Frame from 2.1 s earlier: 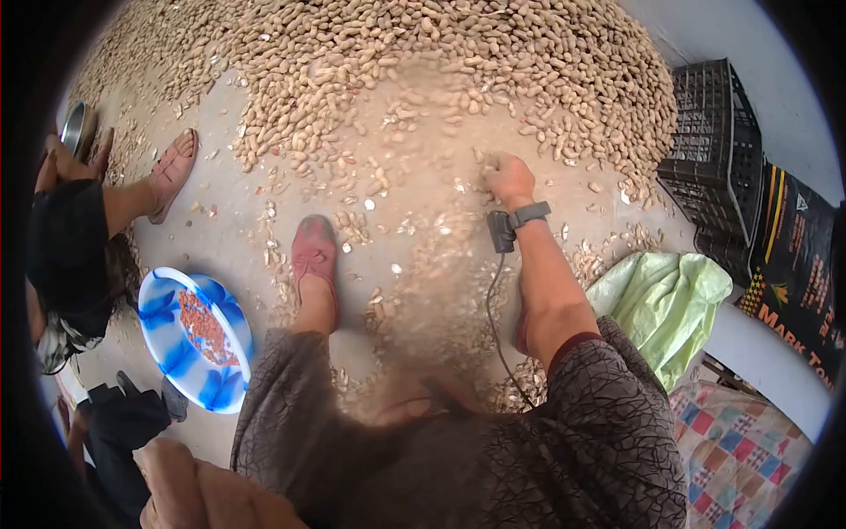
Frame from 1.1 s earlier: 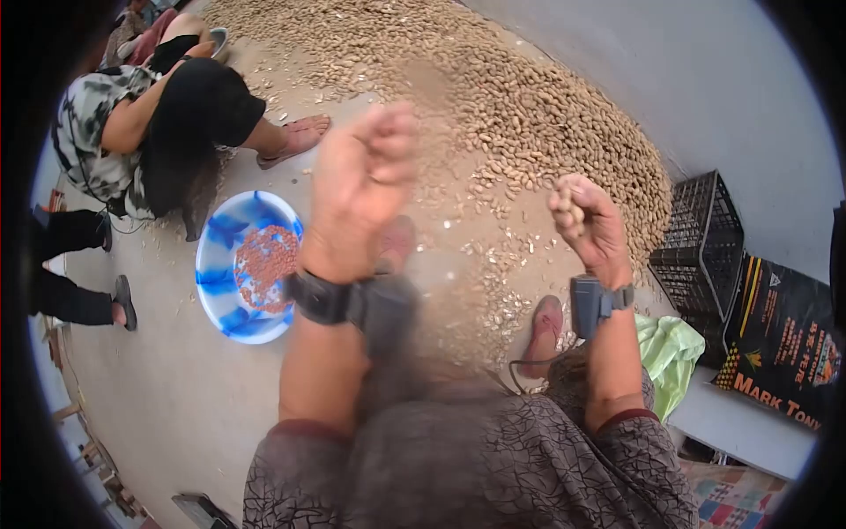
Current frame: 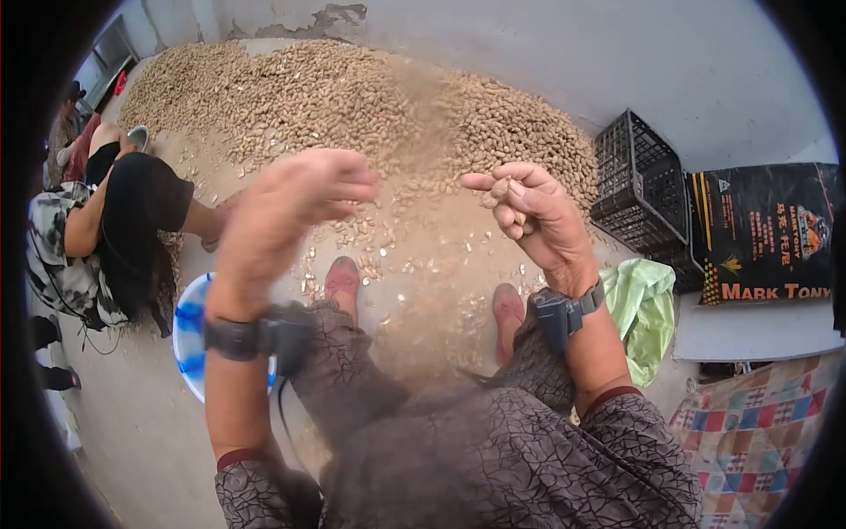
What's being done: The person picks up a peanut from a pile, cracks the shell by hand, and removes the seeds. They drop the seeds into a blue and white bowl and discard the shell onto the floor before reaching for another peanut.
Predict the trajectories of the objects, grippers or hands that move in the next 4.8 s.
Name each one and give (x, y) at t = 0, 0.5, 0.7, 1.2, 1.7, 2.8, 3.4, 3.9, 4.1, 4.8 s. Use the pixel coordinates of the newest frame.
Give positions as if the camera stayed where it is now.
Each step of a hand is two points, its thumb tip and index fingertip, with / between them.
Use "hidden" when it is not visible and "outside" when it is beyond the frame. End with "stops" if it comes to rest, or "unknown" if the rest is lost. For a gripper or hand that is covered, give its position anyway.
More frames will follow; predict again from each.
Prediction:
handful of unshelled peanuts: (512, 206) (540, 229) (531, 230) hidden hidden hidden hidden hidden hidden hidden
peanut pod: (500, 189) (518, 193) (504, 190) (517, 204) (517, 209) (501, 192) (519, 201) (519, 208) (522, 208) (517, 200)
left hand: (327, 164)/(353, 163) (522, 208)/(526, 195) (507, 203)/(514, 187) (515, 219)/(532, 198) (526, 232)/(543, 206) (501, 192)/(510, 188) (512, 203)/(519, 196) (518, 210)/(518, 214) (520, 211)/(520, 218) (519, 201)/(517, 210)
right hand: (511, 185)/(497, 170) (531, 191)/(513, 180) (525, 195)/(502, 185) (518, 209)/(490, 198) (519, 204)/(502, 209) (505, 220)/(499, 213) (504, 213)/(503, 214) (513, 230)/(517, 234) (517, 233)/(520, 237) (515, 231)/(507, 232)

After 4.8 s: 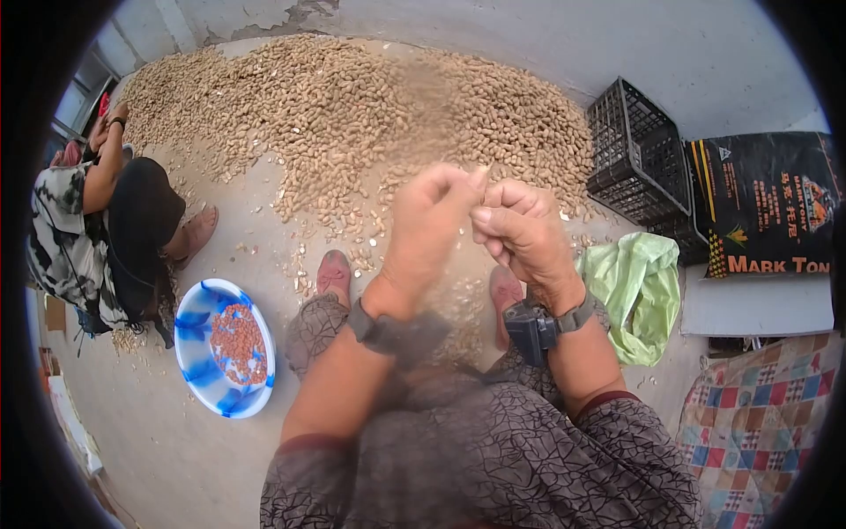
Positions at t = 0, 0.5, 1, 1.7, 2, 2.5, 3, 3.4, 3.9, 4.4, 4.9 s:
peanut pod: (481, 177) (496, 198) (486, 197) (491, 193) (481, 197) (490, 190) (480, 195) (483, 188) (474, 190) (483, 189) (475, 179)
left hand: (482, 178)/(482, 188) (484, 194)/(484, 193) (472, 196)/(480, 182) (477, 197)/(490, 179) (462, 195)/(478, 184) (472, 192)/(477, 204) (496, 206)/(483, 225) (483, 195)/(488, 219) (459, 181)/(477, 200) (474, 192)/(494, 192) (465, 184)/(480, 180)
right hand: (482, 211)/(474, 213) (496, 214)/(496, 225) (489, 208)/(487, 218) (495, 200)/(494, 211) (485, 207)/(486, 218) (497, 195)/(486, 197) (500, 192)/(493, 198) (498, 194)/(491, 199) (502, 194)/(492, 189) (482, 213)/(482, 187) (499, 198)/(490, 201)

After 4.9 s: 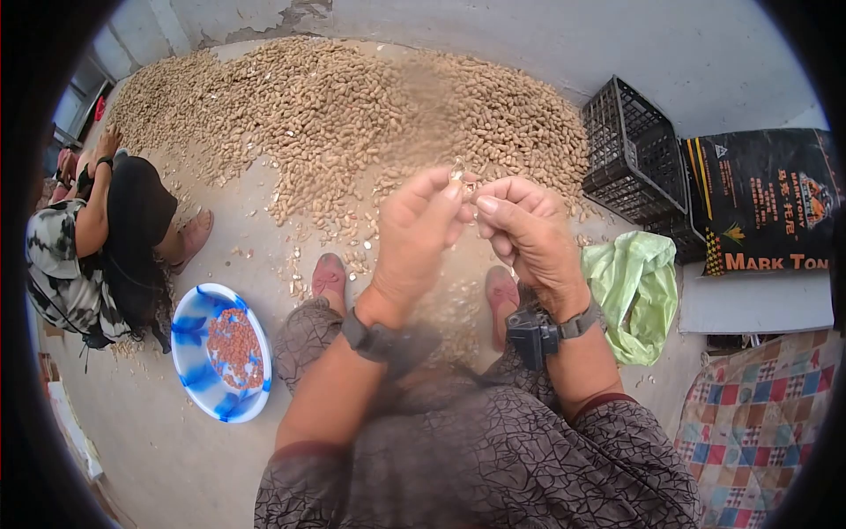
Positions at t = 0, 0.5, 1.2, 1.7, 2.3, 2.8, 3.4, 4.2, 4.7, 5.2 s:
peanut pod: (464, 181) (482, 191) (477, 187) (466, 197) (465, 200) (470, 201) hidden hidden hidden hidden
peanut pod: hidden hidden hidden hidden hidden hidden (502, 229) (480, 191) (492, 196) (503, 204)
left hand: (455, 187)/(470, 182) (476, 204)/(476, 191) (467, 195)/(467, 198) (455, 185)/(470, 197) (454, 193)/(476, 186) (451, 191)/(467, 198) (499, 219)/(509, 215) (464, 182)/(487, 196) (482, 198)/(503, 192) (488, 224)/(525, 203)
right hand: (488, 200)/(480, 203) (495, 204)/(488, 207) (480, 216)/(481, 221) (478, 213)/(476, 218) (474, 213)/(460, 199) (478, 210)/(472, 207) (503, 178)/(478, 206) (480, 197)/(467, 179) (485, 207)/(469, 185) (494, 210)/(465, 204)

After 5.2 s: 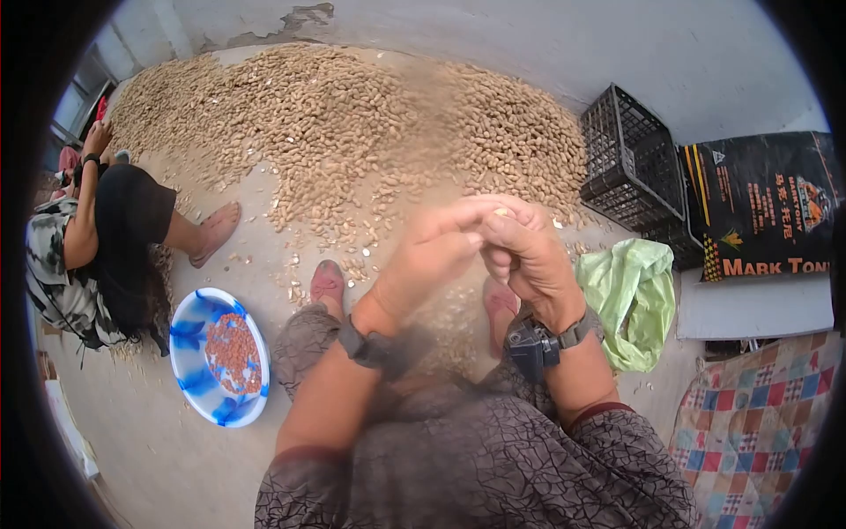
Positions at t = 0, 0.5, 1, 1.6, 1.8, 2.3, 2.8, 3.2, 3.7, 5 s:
peanut pod: (500, 213) (483, 213) (490, 209) (448, 185) (465, 190) (462, 194) (451, 195) (446, 197) (459, 234) hidden
left hand: (485, 232)/(521, 212) (491, 219)/(513, 214) (493, 244)/(519, 215) (449, 194)/(468, 194) (462, 193)/(476, 186) (456, 198)/(475, 194) (435, 183)/(451, 205) (432, 178)/(450, 205) (408, 177)/(427, 179) (453, 188)/(470, 203)
right hand: (491, 219)/(463, 213) (488, 204)/(467, 205) (483, 219)/(469, 226) (463, 218)/(454, 211) (481, 200)/(472, 205) (470, 200)/(467, 206) (462, 208)/(457, 208) (452, 218)/(454, 211) (497, 188)/(475, 217) (472, 210)/(482, 202)

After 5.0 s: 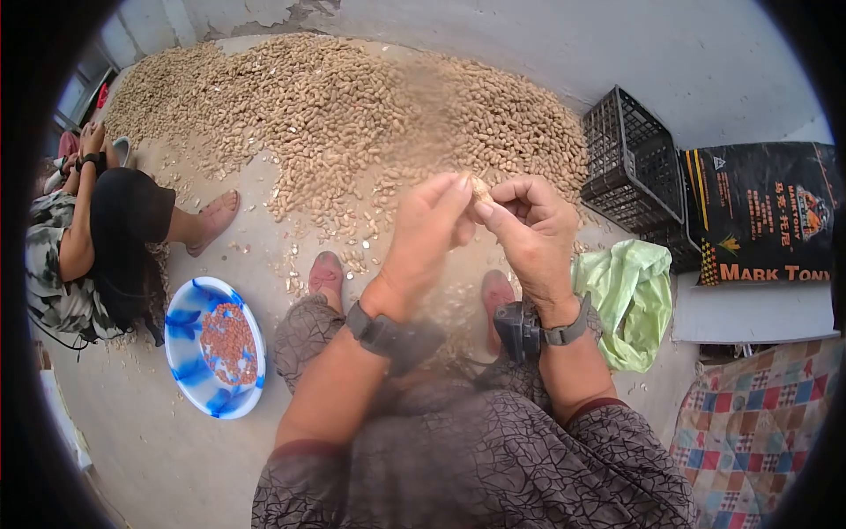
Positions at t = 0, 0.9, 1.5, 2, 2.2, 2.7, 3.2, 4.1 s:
peanut pod: (478, 190) (501, 201) (471, 177) (473, 188) (465, 187) (470, 193) (462, 193) hidden
left hand: (466, 180)/(481, 195) (492, 193)/(513, 205) (468, 182)/(490, 172) (463, 190)/(477, 185) (452, 182)/(470, 179) (453, 177)/(482, 175) (443, 171)/(468, 197) (308, 172)/(328, 179)
right hand: (485, 203)/(494, 195) (492, 205)/(473, 197) (487, 192)/(470, 192) (480, 191)/(474, 202) (481, 192)/(470, 200) (486, 191)/(469, 189) (467, 198)/(470, 191) (462, 195)/(467, 209)

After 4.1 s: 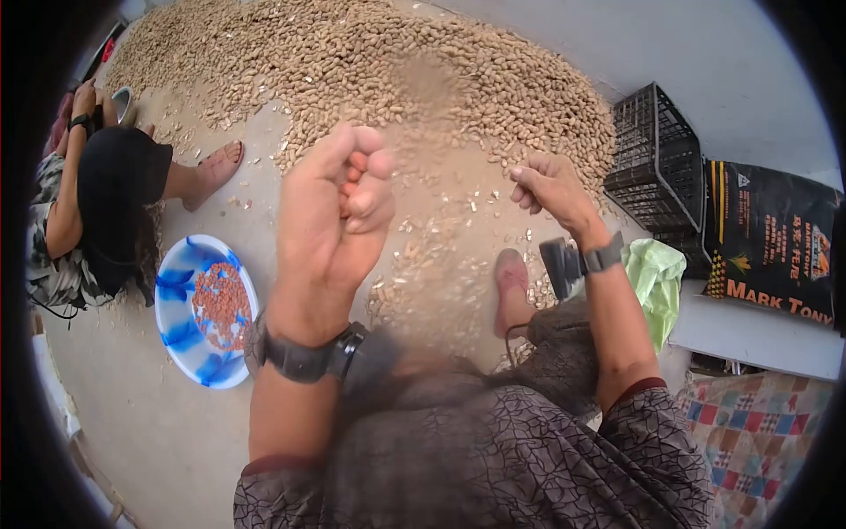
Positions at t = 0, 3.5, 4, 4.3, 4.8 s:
handful of unshelled peanuts: hidden (461, 170) (441, 189) (443, 179) (450, 149)
peanut pod: hidden hidden hidden (322, 140) (347, 126)
right hand: (511, 173)/(512, 189) (472, 153)/(458, 160) (434, 193)/(437, 195) (431, 194)/(431, 195) (447, 135)/(431, 134)

